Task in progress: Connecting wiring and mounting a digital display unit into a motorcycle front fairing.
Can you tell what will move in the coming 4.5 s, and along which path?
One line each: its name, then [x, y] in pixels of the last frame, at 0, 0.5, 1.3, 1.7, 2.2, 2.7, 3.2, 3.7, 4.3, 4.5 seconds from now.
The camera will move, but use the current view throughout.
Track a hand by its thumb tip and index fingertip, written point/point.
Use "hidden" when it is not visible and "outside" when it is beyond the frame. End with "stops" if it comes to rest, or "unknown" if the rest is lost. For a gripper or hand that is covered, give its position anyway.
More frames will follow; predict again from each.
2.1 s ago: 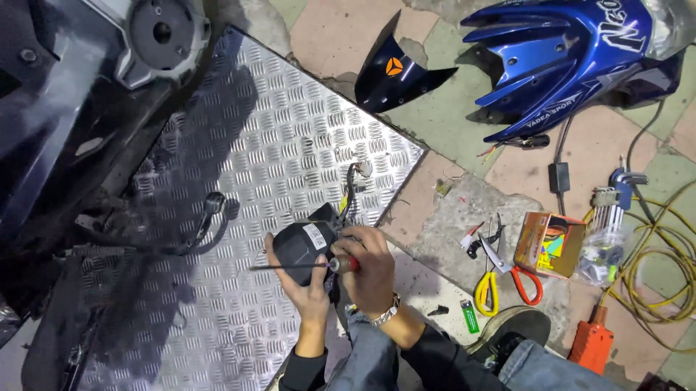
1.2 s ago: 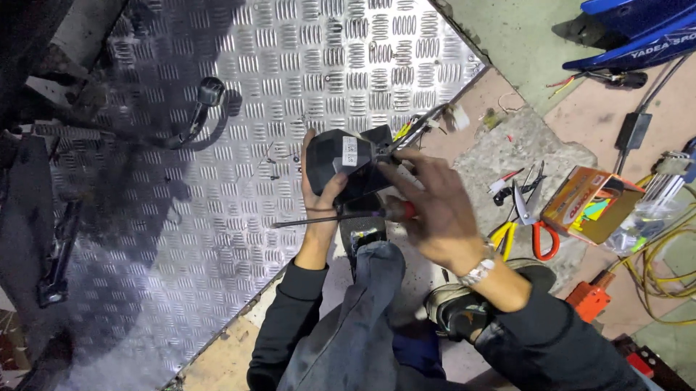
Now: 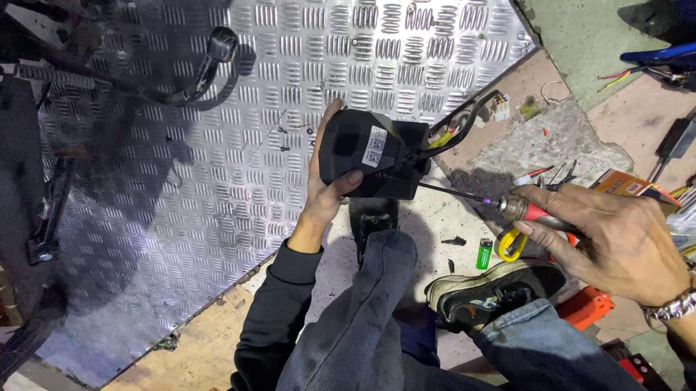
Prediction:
red-handled screwdriver: [513, 206] [508, 207] [504, 204] [502, 203] [494, 211] [488, 216] [486, 217] [487, 220] [484, 212] [496, 209]
left hand: [361, 185]/[340, 107] [367, 190]/[338, 105] [361, 186]/[335, 105] [364, 188]/[339, 108] [361, 187]/[337, 105] [354, 186]/[332, 103] [362, 189]/[335, 104] [363, 193]/[346, 112] [369, 187]/[343, 113] [384, 177]/[361, 108]
right hand: [534, 227]/[531, 191] [521, 226]/[541, 187] [529, 218]/[546, 202] [521, 225]/[548, 210] [519, 230]/[522, 214] [511, 234]/[506, 223] [512, 224]/[528, 252] [514, 213]/[507, 242] [502, 230]/[502, 212] [519, 224]/[518, 212]

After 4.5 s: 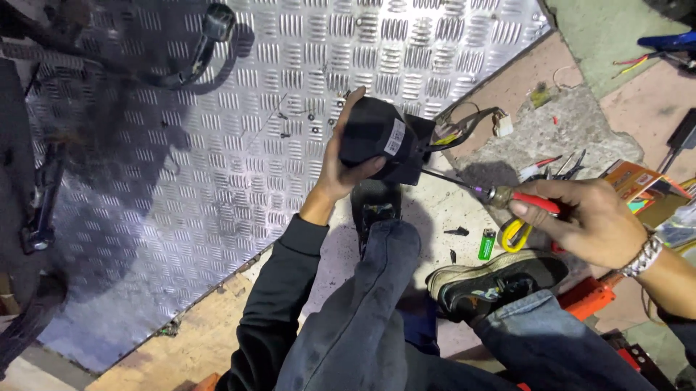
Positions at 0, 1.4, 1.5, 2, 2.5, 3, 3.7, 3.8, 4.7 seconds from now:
black display unit with wires: [382, 139] [416, 64] [416, 64] [416, 64] [416, 64] [394, 77] [367, 145] [368, 146] [375, 141]
red-handled screwdriver: [499, 197] [462, 152] [454, 161] [446, 167] [456, 175] [486, 157] [488, 213] [481, 215] [458, 209]
left hand: [386, 165]/[362, 95] [344, 88]/[342, 86] [337, 77]/[328, 62] [347, 75]/[351, 77] [366, 88]/[370, 86] [413, 71]/[357, 54] [354, 175]/[344, 125] [359, 178]/[350, 104] [373, 169]/[365, 112]
right hand: [523, 211]/[522, 200] [466, 180]/[477, 160] [458, 185]/[465, 163] [453, 192]/[460, 167] [485, 188]/[463, 185] [504, 176]/[489, 170] [505, 239]/[501, 220] [497, 242]/[496, 220] [474, 238]/[486, 214]

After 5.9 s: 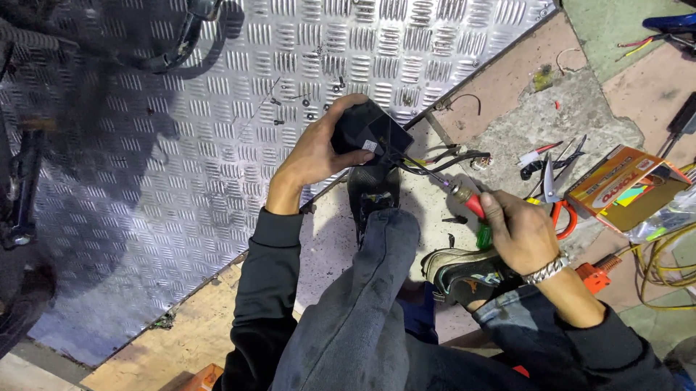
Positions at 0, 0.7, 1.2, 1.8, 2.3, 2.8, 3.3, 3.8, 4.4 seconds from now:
black display unit with wires: [369, 133] [370, 135] [374, 135] [374, 136] [374, 134] [373, 133] [372, 132] [362, 138] [383, 149]
red-handled screwdriver: [462, 192] [456, 204] [458, 205] [454, 206] [456, 202] [457, 205] [447, 204] [440, 89] [401, 7]
left hand: [373, 160]/[364, 98] [373, 161]/[365, 101] [375, 161]/[370, 102] [375, 161]/[370, 102] [376, 161]/[369, 100] [378, 161]/[363, 97] [377, 162]/[364, 96] [364, 166]/[344, 111] [399, 173]/[376, 136]
right hand: [485, 199]/[489, 212] [472, 208]/[469, 216] [459, 214]/[470, 214] [443, 215]/[465, 205] [448, 209]/[461, 204] [448, 208]/[458, 202] [450, 203]/[435, 195] [436, 108]/[438, 70] [499, 161]/[521, 134]

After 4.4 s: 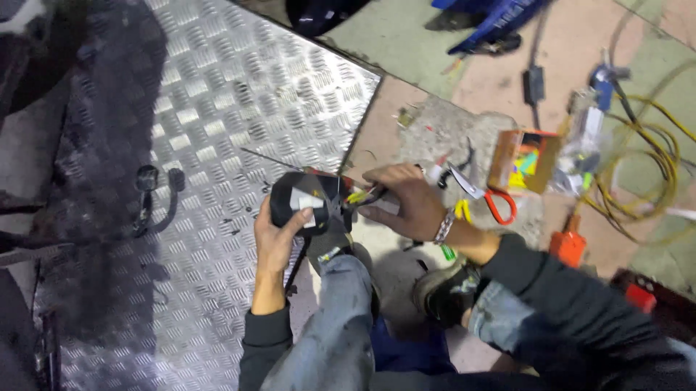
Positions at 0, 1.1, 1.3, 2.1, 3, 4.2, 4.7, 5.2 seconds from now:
black display unit with wires: [304, 202] [476, 137] [514, 138] [601, 145] [667, 213] [631, 193] [587, 168] [438, 164]
blue front fairing with headlight: [495, 20] [495, 20] outside outside stops
orange cardboard box: [524, 162] [524, 162] [524, 162] [524, 162] [524, 162] [524, 162] [528, 126] [530, 139]
scissors with red and yellow handles: [478, 195] [478, 195] [478, 195] [478, 195] [419, 165] [552, 195] [557, 204] [557, 204]
yellow-handled pliers: [461, 203] [461, 203] [461, 203] [461, 203] [405, 166] hidden hidden [542, 186]
left hand: [328, 215]/[302, 194] [360, 110]/[353, 92] [434, 61]/[447, 35] [424, 119]/[419, 116] [390, 167]/[392, 156] [540, 201]/[552, 171] [524, 137]/[514, 101] [427, 136]/[428, 117]
right hand: [390, 176]/[400, 150] [491, 174]/[492, 207] [526, 176]/[521, 207] [587, 191]/[554, 176] [640, 256]/[607, 239] [605, 246]/[575, 237] [569, 218]/[547, 239] [469, 203]/[482, 216]

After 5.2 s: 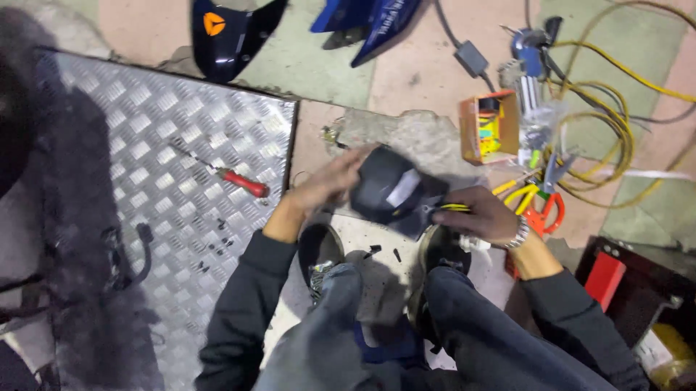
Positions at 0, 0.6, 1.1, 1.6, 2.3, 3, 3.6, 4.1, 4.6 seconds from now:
black display unit with wires: [394, 190] [278, 210] [279, 212] [321, 196] [294, 238] [286, 235] [297, 207] [300, 201] [305, 199]
red-handled screwdriver: [226, 174] [226, 174] [226, 174] [226, 174] [226, 174] [231, 186] [405, 185] [416, 179] [420, 178]
blue front fairing with headlight: [370, 22] outside [400, 38] [376, 105] [276, 151] stops
left hand: [365, 174]/[377, 144] [256, 224]/[269, 205] [265, 228]/[259, 211] [324, 205]/[300, 190] [299, 250]/[278, 236] [296, 248]/[267, 230] [317, 219]/[268, 204] [315, 210]/[279, 194] [312, 212]/[284, 192]
right hand: [436, 220]/[453, 229] [390, 3]/outside [421, 82]/[430, 62] [413, 168]/[419, 143] [316, 200]/[299, 179] [296, 201]/[254, 164] [444, 200]/[448, 178] [455, 193]/[463, 174] [459, 189]/[464, 168]

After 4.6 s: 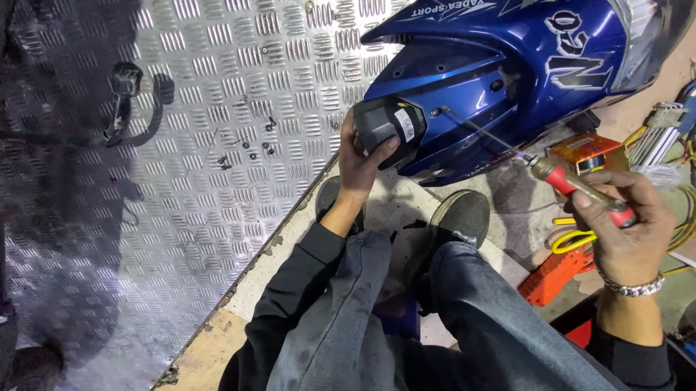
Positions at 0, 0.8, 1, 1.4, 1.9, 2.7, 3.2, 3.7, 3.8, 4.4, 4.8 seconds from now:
black display unit with wires: [388, 127] [388, 128] [390, 128] [392, 129] [390, 131] [394, 133] [397, 136] stops
red-handled screwdriver: [544, 169] [537, 161] [544, 149] [544, 137] [532, 115] [530, 113] [528, 110] [535, 130] [529, 135] [527, 129] [530, 128]
left hand: [394, 147]/[362, 105] [396, 152]/[361, 105] [398, 151]/[362, 105] [399, 153]/[364, 107] [399, 155]/[366, 109] [404, 155]/[371, 115] [409, 162]/[378, 117] [413, 164]/[381, 122] stops
right hand: [577, 199]/[596, 181] [574, 187]/[594, 163] [580, 173]/[603, 150] [588, 166]/[601, 130] [590, 124]/[590, 94] [574, 115]/[554, 85] [599, 113]/[556, 84] [576, 152]/[596, 110] [557, 151]/[591, 135] [584, 139]/[556, 109] [572, 141]/[572, 118]

